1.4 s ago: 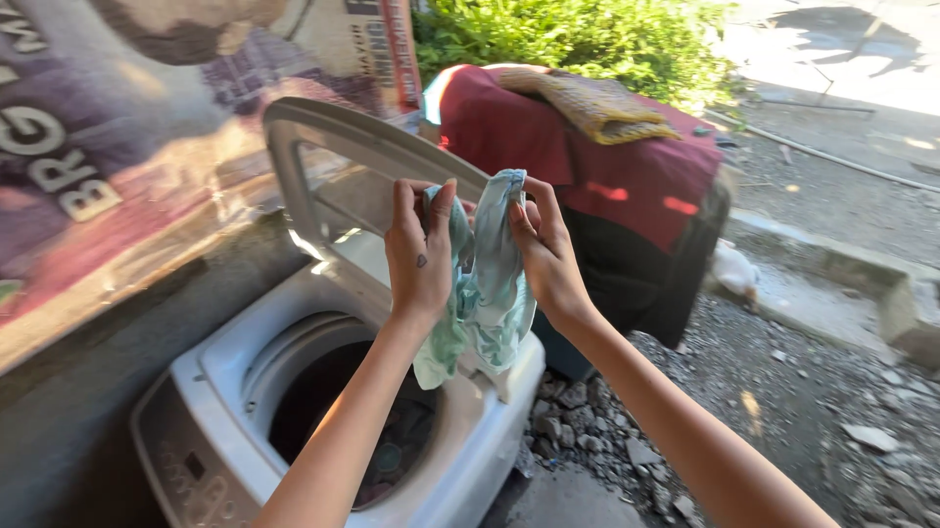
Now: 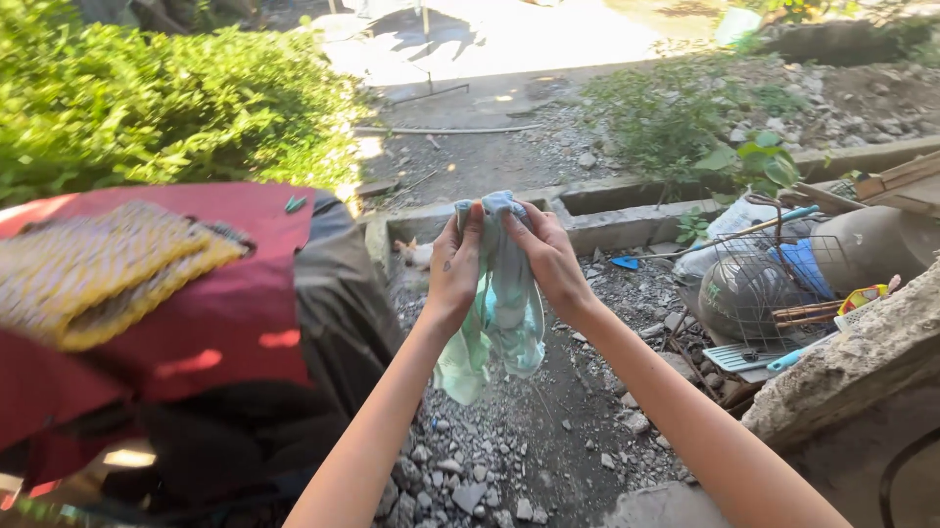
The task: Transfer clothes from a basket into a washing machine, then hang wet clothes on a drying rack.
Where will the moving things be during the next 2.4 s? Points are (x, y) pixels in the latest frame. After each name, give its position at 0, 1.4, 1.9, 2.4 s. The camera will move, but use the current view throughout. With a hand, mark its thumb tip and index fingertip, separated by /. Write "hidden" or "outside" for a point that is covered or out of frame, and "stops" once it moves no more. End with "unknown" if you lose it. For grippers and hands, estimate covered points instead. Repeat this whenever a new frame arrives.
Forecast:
light blue-green wet garment: (492, 301) (589, 98) (569, 40) (553, 17)
left hand: (475, 210)/(495, 213) (588, 55)/(589, 67) (568, 7)/(568, 20) outside
right hand: (511, 218)/(501, 205) (601, 63)/(600, 63) (577, 14)/(576, 16) outside

